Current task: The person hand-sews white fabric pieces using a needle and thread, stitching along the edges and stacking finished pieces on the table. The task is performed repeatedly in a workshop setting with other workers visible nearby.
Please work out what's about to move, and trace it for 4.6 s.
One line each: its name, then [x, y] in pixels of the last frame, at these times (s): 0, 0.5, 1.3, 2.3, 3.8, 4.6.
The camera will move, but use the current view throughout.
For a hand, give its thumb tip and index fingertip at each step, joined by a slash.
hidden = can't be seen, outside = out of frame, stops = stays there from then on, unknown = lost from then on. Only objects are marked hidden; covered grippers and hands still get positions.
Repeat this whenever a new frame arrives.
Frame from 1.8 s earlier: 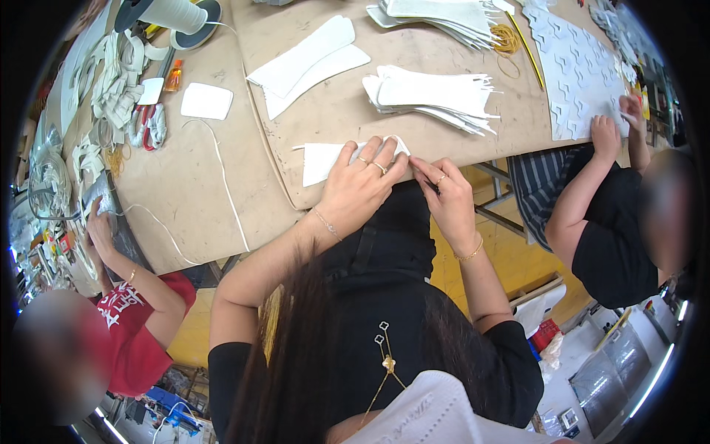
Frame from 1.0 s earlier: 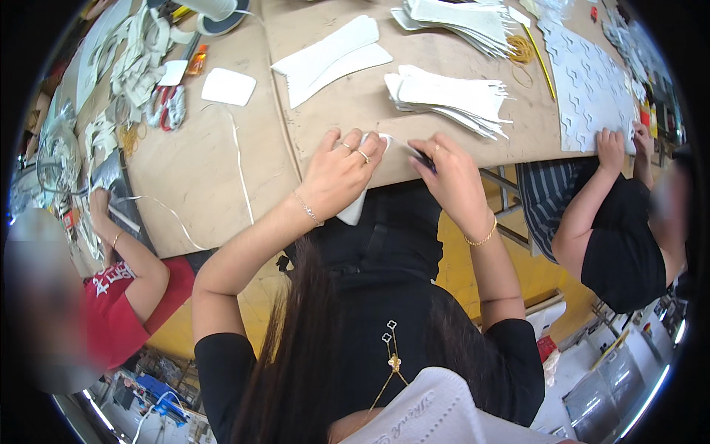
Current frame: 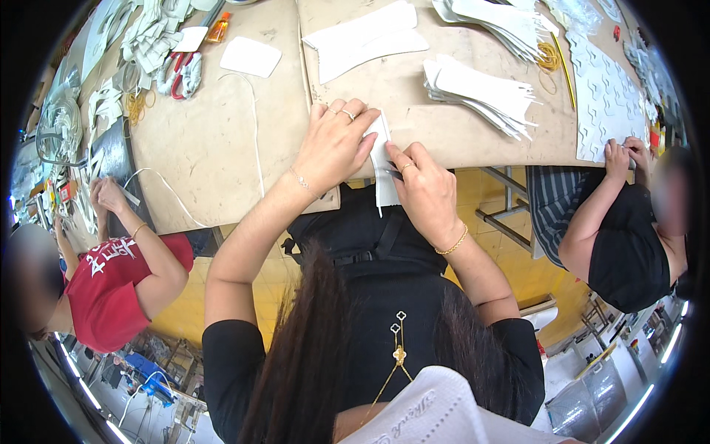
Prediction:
white fabric piece: [382, 161] [381, 159] [381, 159] [365, 141] [369, 183] [475, 123]
small thread snips with purple handle: [396, 173] [397, 173] [396, 177] [401, 182] [428, 199] [489, 194]
thin white tape strip: [386, 131] [386, 129] [388, 137] [381, 146] [406, 175] [456, 173]
left hand: [370, 136]/[377, 113] [373, 137]/[376, 112] [378, 120]/[375, 108] [348, 150]/[366, 124] [360, 176]/[354, 173] [463, 112]/[455, 100]
right hand: [397, 172]/[390, 147] [398, 173]/[390, 146] [398, 178]/[388, 147] [405, 185]/[390, 158] [420, 197]/[427, 178] [476, 192]/[483, 171]

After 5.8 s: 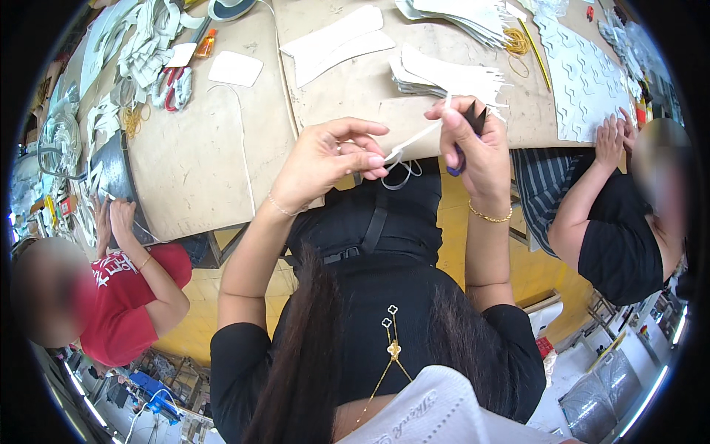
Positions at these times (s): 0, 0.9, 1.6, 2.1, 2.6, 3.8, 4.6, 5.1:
white fabric piece: [332, 36] [332, 36] [339, 32] [333, 44] [267, 26] [336, 134] [339, 132] [346, 130]
small thread snips with purple handle: [467, 133] [506, 265] [549, 309] [354, 99] [350, 75] [336, 105] [404, 122] [401, 118]
thin white tape strip: [415, 139] [357, 214] [546, 291] [483, 176] [402, 132] [389, 143] [359, 125] [361, 120]
left hand: [382, 153]/[386, 131] [196, 170]/[216, 148] [324, 47]/[321, 32] [327, 61]/[326, 47] [268, 60]/[293, 35] [330, 153]/[328, 129] [334, 153]/[322, 123] [338, 154]/[319, 118]
right hand: [434, 112]/[426, 113] [518, 252]/[516, 253] [557, 294]/[558, 296] [349, 105]/[349, 99] [339, 78]/[341, 78] [321, 114]/[330, 113] [377, 126]/[390, 135] [378, 119]/[393, 125]

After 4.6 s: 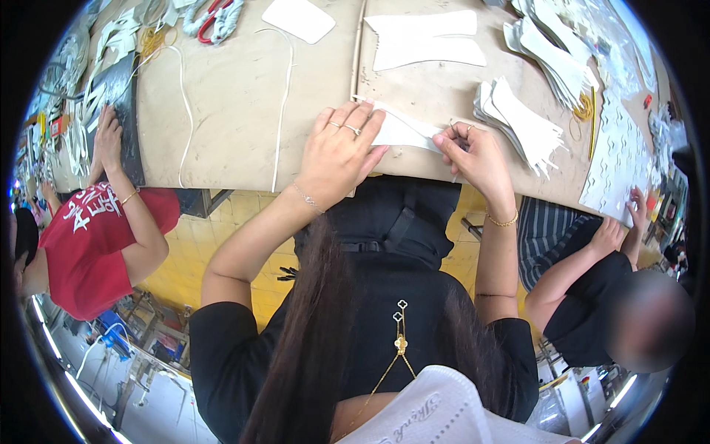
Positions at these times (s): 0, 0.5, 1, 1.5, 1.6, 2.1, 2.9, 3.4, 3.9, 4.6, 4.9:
white fabric piece: [397, 130] [407, 131] [413, 132] [414, 132] [408, 128] [418, 133] [436, 158] [438, 161] [439, 164] [440, 155] [439, 162]
small thread snips with purple handle: [460, 142] [458, 135] [455, 132] [449, 126] [448, 128] [494, 143] [486, 157] [457, 188] [448, 187] [442, 116] [448, 137]
thin white tape strip: [416, 128] [419, 123] [422, 124] [425, 127] [429, 129] [456, 136] [466, 142] [463, 150] [458, 153] [428, 107] [424, 119]
left hand: [381, 146]/[380, 113] [383, 149]/[379, 106] [394, 163]/[405, 120] [415, 165]/[424, 125] [418, 163]/[427, 130] [416, 160]/[427, 128] [438, 147]/[459, 140] [440, 146]/[461, 139] [457, 137]/[458, 130] [396, 139]/[406, 116] [403, 142]/[413, 124]
right hand: [433, 136]/[441, 147] [435, 129]/[446, 138] [434, 129]/[448, 138] [433, 127]/[445, 129] [435, 129]/[446, 132] [471, 137]/[482, 143] [470, 150]/[478, 143] [451, 183]/[460, 162] [447, 189]/[456, 160] [443, 122]/[447, 106] [436, 133]/[439, 122]

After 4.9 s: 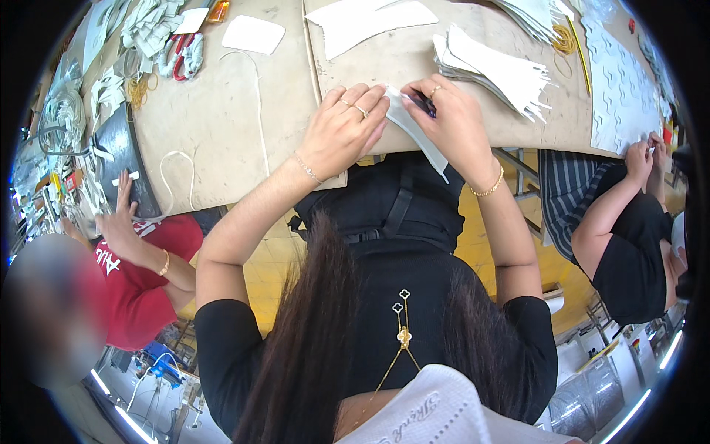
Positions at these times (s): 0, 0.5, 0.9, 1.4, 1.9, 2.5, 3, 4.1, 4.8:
white fabric piece: [415, 130] [415, 131] [413, 130] [389, 118] [392, 120] [390, 118] [390, 117] [395, 153] [475, 117]
small thread snips with purple handle: [424, 104] [420, 128] [420, 131] [415, 120] [454, 165] [461, 161] [458, 158] [457, 165] [533, 159]
thin white tape strip: [395, 93] [398, 97] [401, 101] [393, 104] [420, 121] [427, 126] [428, 127] [438, 144] [504, 149]
left hand: [381, 121]/[385, 101] [380, 123]/[383, 103] [381, 123]/[391, 95] [367, 136]/[387, 95] [367, 133]/[385, 98] [385, 143]/[405, 116] [389, 146]/[417, 120] [398, 149]/[393, 144] [476, 111]/[464, 101]
right hand: [410, 104]/[410, 91] [423, 125]/[409, 106] [429, 128]/[406, 105] [411, 128]/[403, 105] [454, 163]/[436, 137] [455, 160]/[439, 136] [462, 154]/[439, 133] [447, 164]/[461, 151] [521, 148]/[530, 141]

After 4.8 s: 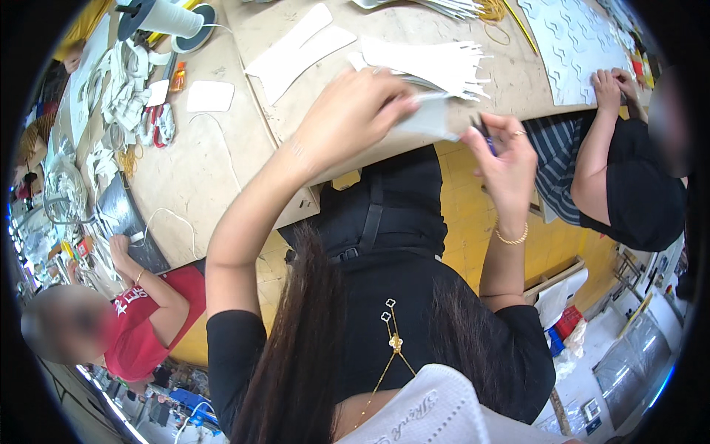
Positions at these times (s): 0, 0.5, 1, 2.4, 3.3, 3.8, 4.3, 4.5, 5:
white fabric piece: [413, 114] [415, 57] stops
white fabric piece: [311, 57] [312, 55] [296, 83] [345, 139] [337, 142] [339, 140] [346, 142] [348, 141] [338, 141]
small thread snips with purple handle: [487, 137] [463, 112] [507, 177] [412, 137] [347, 115] [391, 137] [394, 128] stops
thin white tape strip: [455, 137] [434, 140] [444, 139] [376, 120] [318, 123] [348, 135] [358, 134] [361, 133] [367, 131]
left hand: [408, 109]/[398, 103] [297, 76]/[283, 66] [298, 103]/[289, 83] [325, 159]/[318, 141] [323, 153]/[314, 140] [320, 153]/[314, 123] [320, 164]/[341, 132] [319, 161]/[345, 132] [344, 166]/[363, 133]
right hand: [471, 130]/[479, 120] [451, 124]/[459, 100] [495, 142]/[495, 104] [381, 126]/[381, 124] [328, 124]/[348, 126] [366, 139]/[381, 148] [371, 133]/[388, 141] [374, 131]/[393, 141] [374, 132]/[393, 139]

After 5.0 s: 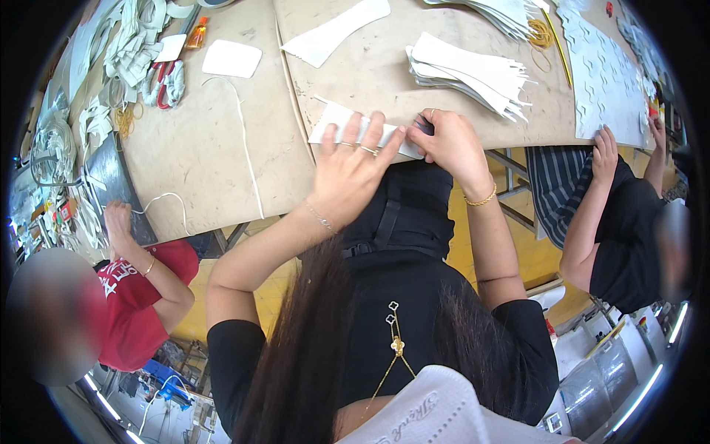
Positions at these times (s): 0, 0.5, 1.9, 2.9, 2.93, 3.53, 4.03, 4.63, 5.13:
white fabric piece: [367, 132] [367, 133] [366, 139] [377, 144] [378, 144] [372, 139] [368, 135] [357, 123] [355, 118]
small thread snips with purple handle: [425, 127] [454, 132] [433, 174] [405, 124] [404, 125] [384, 146] [388, 150] [393, 155] [403, 154]
thin white tape strip: [399, 128] [420, 132] [423, 166] [378, 97] [377, 96] [371, 105] [453, 141] [370, 120] [381, 123]
left hand: [369, 159]/[396, 129] [380, 165]/[404, 131] [399, 127]/[410, 113] [354, 123]/[360, 94] [354, 122]/[361, 94] [356, 118]/[361, 89] [339, 77]/[338, 71] [327, 125]/[344, 99] [347, 141]/[370, 119]
right hand: [405, 130]/[422, 139] [433, 133]/[451, 138] [433, 179]/[428, 156] [392, 117]/[391, 104] [390, 121]/[389, 106] [383, 144]/[374, 115] [382, 147]/[372, 117] [393, 151]/[380, 132] [408, 148]/[391, 131]

